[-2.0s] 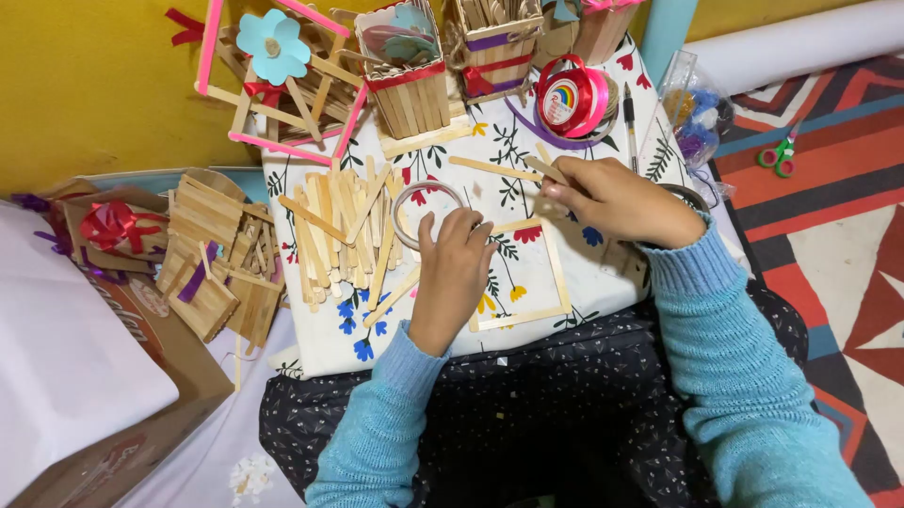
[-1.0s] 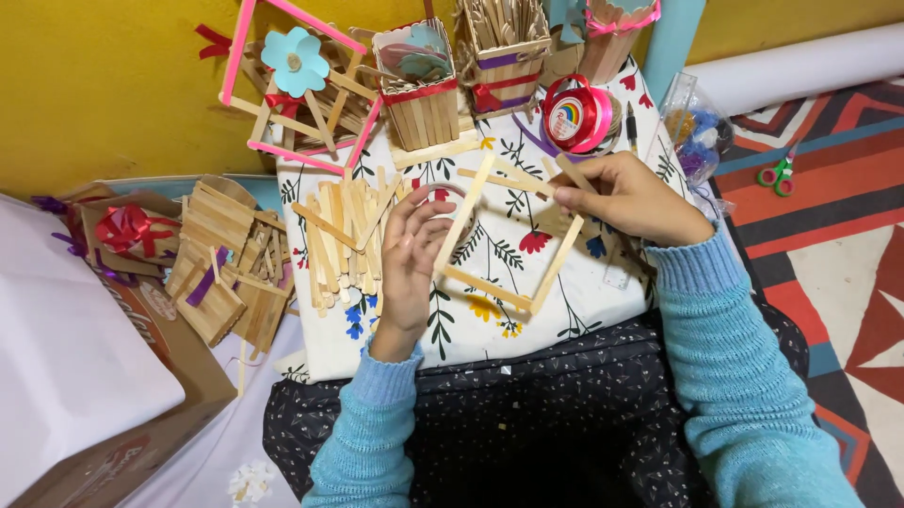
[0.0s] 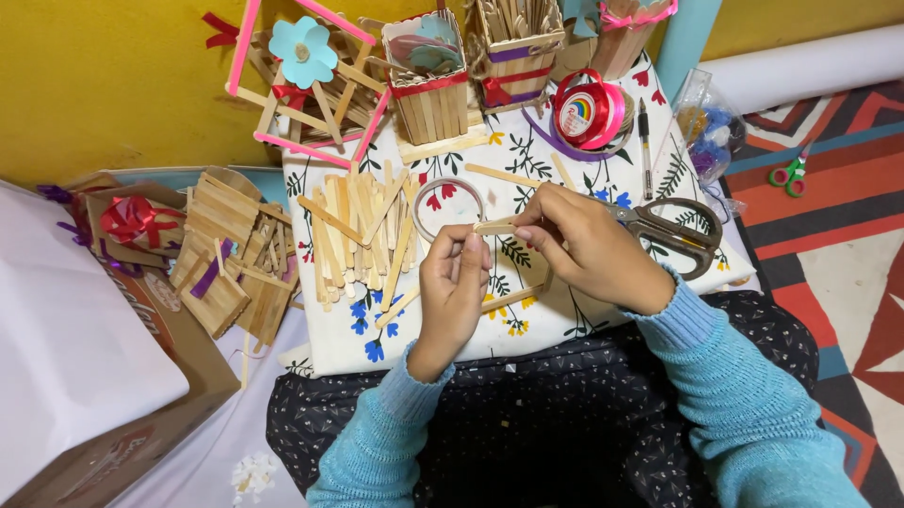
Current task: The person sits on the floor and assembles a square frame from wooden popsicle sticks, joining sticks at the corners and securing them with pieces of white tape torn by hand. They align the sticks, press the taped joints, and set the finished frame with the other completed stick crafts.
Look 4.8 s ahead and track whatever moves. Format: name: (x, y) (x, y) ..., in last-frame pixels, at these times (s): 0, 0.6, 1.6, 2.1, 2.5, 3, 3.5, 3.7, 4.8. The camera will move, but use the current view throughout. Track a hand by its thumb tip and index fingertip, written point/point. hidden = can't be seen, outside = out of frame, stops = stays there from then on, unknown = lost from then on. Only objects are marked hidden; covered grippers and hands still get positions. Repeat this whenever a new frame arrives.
square popsicle-stick frame: (508, 262) (504, 239) (494, 246) (494, 254) (497, 252) (513, 250) (511, 229) (514, 242) (519, 229)
wooden popsicle stick: (508, 227) (497, 207) (485, 225) (488, 242) (494, 242) (515, 250) (511, 202) (511, 209) (527, 216)
left hand: (470, 237)/(490, 240) (426, 238)/(443, 248) (424, 250)/(442, 235) (421, 274)/(436, 253) (434, 276)/(437, 256) (463, 295)/(467, 275) (462, 243)/(436, 191) (456, 241)/(384, 192) (485, 251)/(472, 240)
right hand: (525, 228)/(528, 230) (568, 191)/(568, 169) (555, 201)/(555, 193) (555, 215)/(556, 197) (560, 213)/(558, 196) (571, 211)/(568, 192) (570, 190)/(572, 178) (573, 187)/(572, 179) (577, 185)/(580, 165)

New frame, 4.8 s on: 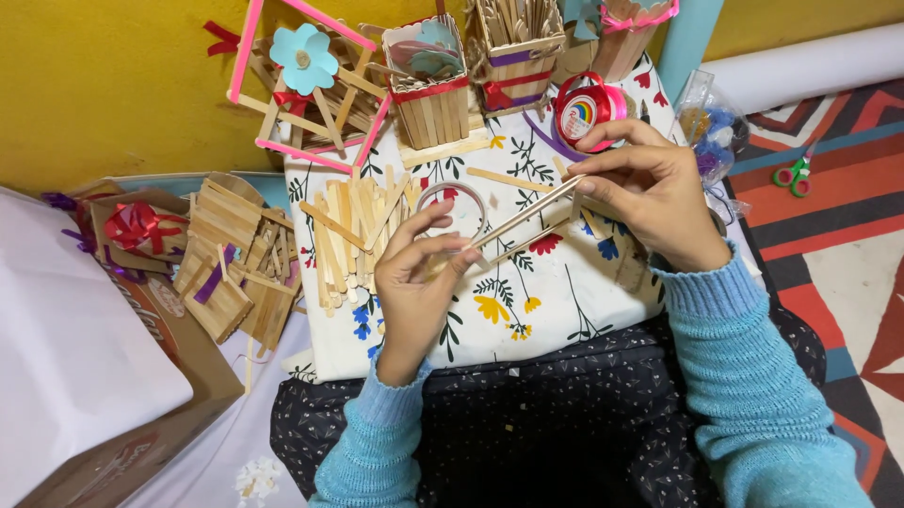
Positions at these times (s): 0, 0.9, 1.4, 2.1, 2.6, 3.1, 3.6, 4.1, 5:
square popsicle-stick frame: (514, 229) (524, 258) (516, 241) (549, 231) (567, 264) (500, 279) stops
white tape roll: (451, 214) (451, 214) (451, 214) (451, 214) (449, 210) (457, 207) (469, 219) (404, 194) (412, 199)
wooden popsicle stick: (523, 216) (508, 207) (499, 198) (529, 187) hidden hidden hidden hidden hidden
wooden popsicle stick: (511, 181) (511, 181) (511, 181) (511, 181) (511, 181) (511, 181) (511, 181) (503, 170) (510, 278)
left hand: (480, 250)/(467, 240) (454, 221)/(450, 220) (436, 214)/(437, 218) (459, 218)/(472, 210) (468, 236)/(467, 231) (457, 232)/(455, 221) (486, 250)/(461, 194) (419, 223)/(388, 177) (437, 227)/(429, 205)
right hand: (572, 185)/(575, 165) (560, 188)/(562, 172) (555, 195)/(556, 173) (585, 159)/(583, 155) (571, 192)/(566, 185) (504, 211)/(500, 178) (496, 228)/(492, 215) (533, 185)/(534, 182) (559, 267)/(561, 251)

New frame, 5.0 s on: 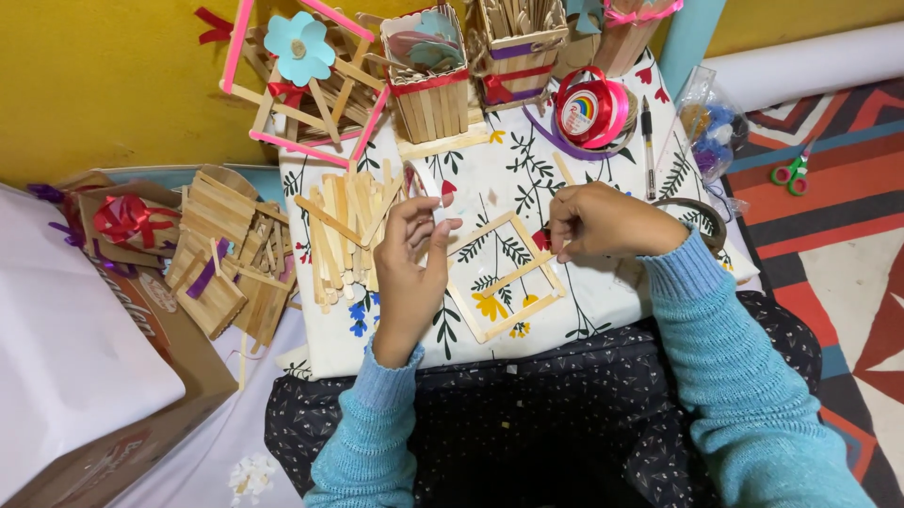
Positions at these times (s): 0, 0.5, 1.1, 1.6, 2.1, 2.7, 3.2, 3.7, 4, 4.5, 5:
white tape roll: (418, 195) (482, 209) (519, 228) (522, 231) (544, 253) (550, 257) (552, 250) (551, 246) (540, 240) (481, 211) (407, 207)
large dark-handled scissors: (689, 223) (663, 222) (667, 221) (692, 254) (667, 260) (664, 261) (676, 238) (695, 222) stops
wooden popsicle stick: (514, 275) (553, 258) (553, 258) (553, 258) (553, 258) (553, 258) (553, 258) (553, 258) (553, 258) (553, 258) (532, 251)
left hand: (442, 223)/(434, 201) (499, 246)/(493, 203) (529, 267)/(520, 210) (529, 270)/(525, 224) (548, 291)/(551, 242) (551, 294)/(556, 245) (546, 289)/(546, 235) (545, 284)/(547, 239) (537, 279)/(538, 231) (494, 248)/(487, 191) (500, 250)/(496, 231)
right hand: (563, 264)/(565, 248) (617, 211)/(622, 203) (663, 241)/(688, 222) (670, 308)/(673, 253) (654, 304)/(662, 250) (650, 299)/(672, 248) (657, 269)/(679, 246) (622, 236)/(621, 218) (550, 239)/(551, 233) (537, 229)/(536, 223) (570, 252)/(550, 224)

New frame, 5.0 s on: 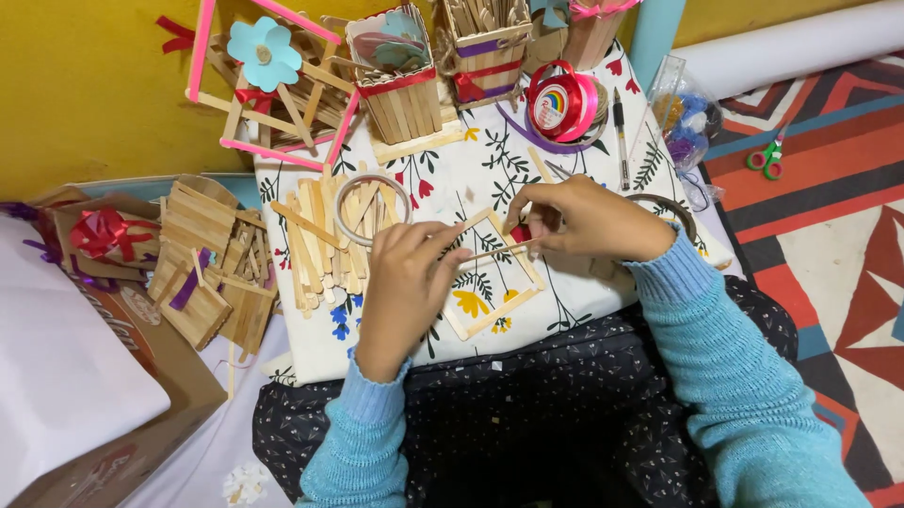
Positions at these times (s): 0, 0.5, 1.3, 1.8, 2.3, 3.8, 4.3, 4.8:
wooden popsicle stick: (500, 250) (525, 252) (537, 270) (446, 242) (422, 258) (414, 254) (420, 262) (413, 268)
left hand: (466, 251)/(463, 231) (500, 279)/(507, 287) (510, 307)/(517, 298) (474, 245)/(471, 247) (457, 243)/(452, 252) (447, 243)/(435, 257) (454, 247)/(440, 261) (452, 251)/(435, 265)
right hand: (539, 249)/(518, 222) (558, 240)/(545, 190) (567, 243)/(574, 200) (575, 170)/(568, 159) (494, 238)/(487, 233) (491, 237)/(493, 236) (490, 235)/(494, 233) (486, 249)/(485, 238)

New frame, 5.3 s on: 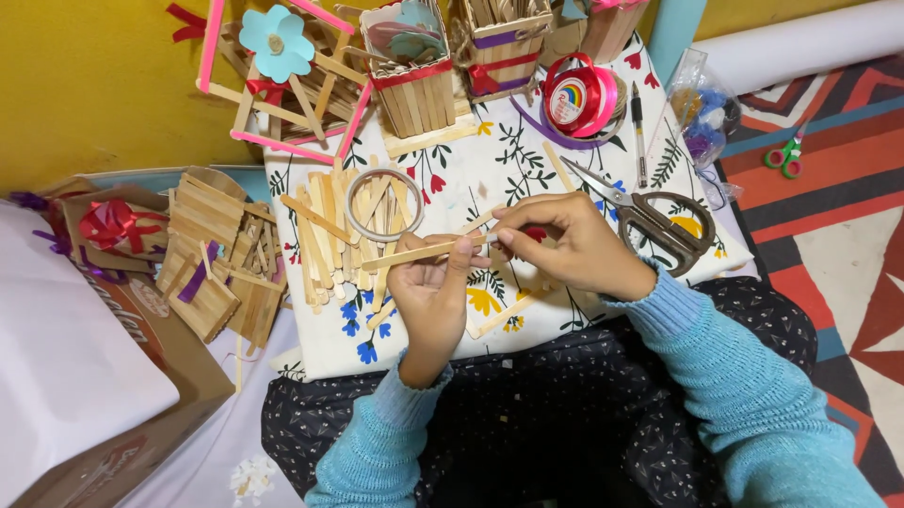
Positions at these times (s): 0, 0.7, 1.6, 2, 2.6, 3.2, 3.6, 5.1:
square popsicle-stick frame: (490, 272) (490, 272) (490, 272) (490, 272) (490, 272) (490, 272) (493, 272) (466, 173)
wooden popsicle stick: (427, 253) (432, 243) (431, 243) (429, 246) (439, 254) (487, 193) (534, 188) (599, 170)
left hand: (467, 240)/(448, 256) (471, 237)/(456, 242) (471, 239)/(459, 244) (468, 238)/(457, 242) (475, 237)/(461, 250) (491, 237)/(493, 229) (480, 241)/(466, 219) (424, 216)/(415, 210)
right hand: (506, 237)/(499, 245) (501, 233)/(495, 223) (500, 233)/(496, 217) (493, 231)/(502, 220) (495, 220)/(499, 219) (534, 212)/(519, 187) (541, 204)/(533, 214) (550, 203)/(551, 144)

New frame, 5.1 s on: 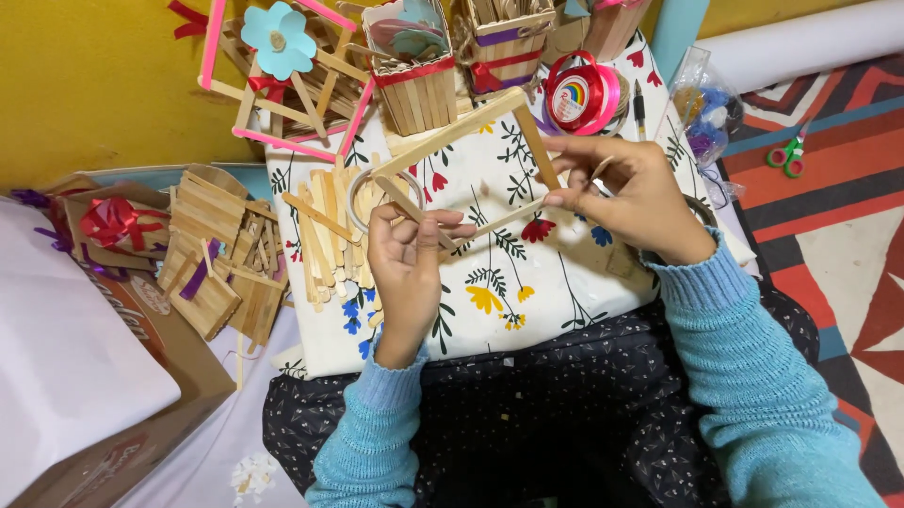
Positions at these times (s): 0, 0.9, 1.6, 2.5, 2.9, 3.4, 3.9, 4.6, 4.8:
square popsicle-stick frame: (466, 172) (446, 160) (425, 207) (479, 147) (500, 181) (493, 240) (499, 252) stops
wooden popsicle stick: (599, 169) hidden (541, 206) (616, 174) (623, 194) (582, 224) (511, 255) (500, 238) (495, 230)
left hand: (425, 215)/(416, 209) (467, 241)/(456, 221) (454, 244)/(439, 231) (452, 238)/(447, 216) (451, 321)/(448, 218) (461, 253)/(462, 212) (466, 247)/(491, 217) (473, 256)/(495, 226) (456, 247)/(482, 225)
right hand: (550, 202)/(551, 144) (504, 213)/(504, 223) (506, 216)/(497, 233) (574, 179)/(561, 173) (579, 229)/(569, 221) (607, 228)/(557, 225) (529, 239)/(523, 238) (510, 225)/(526, 225) (496, 228)/(519, 222)

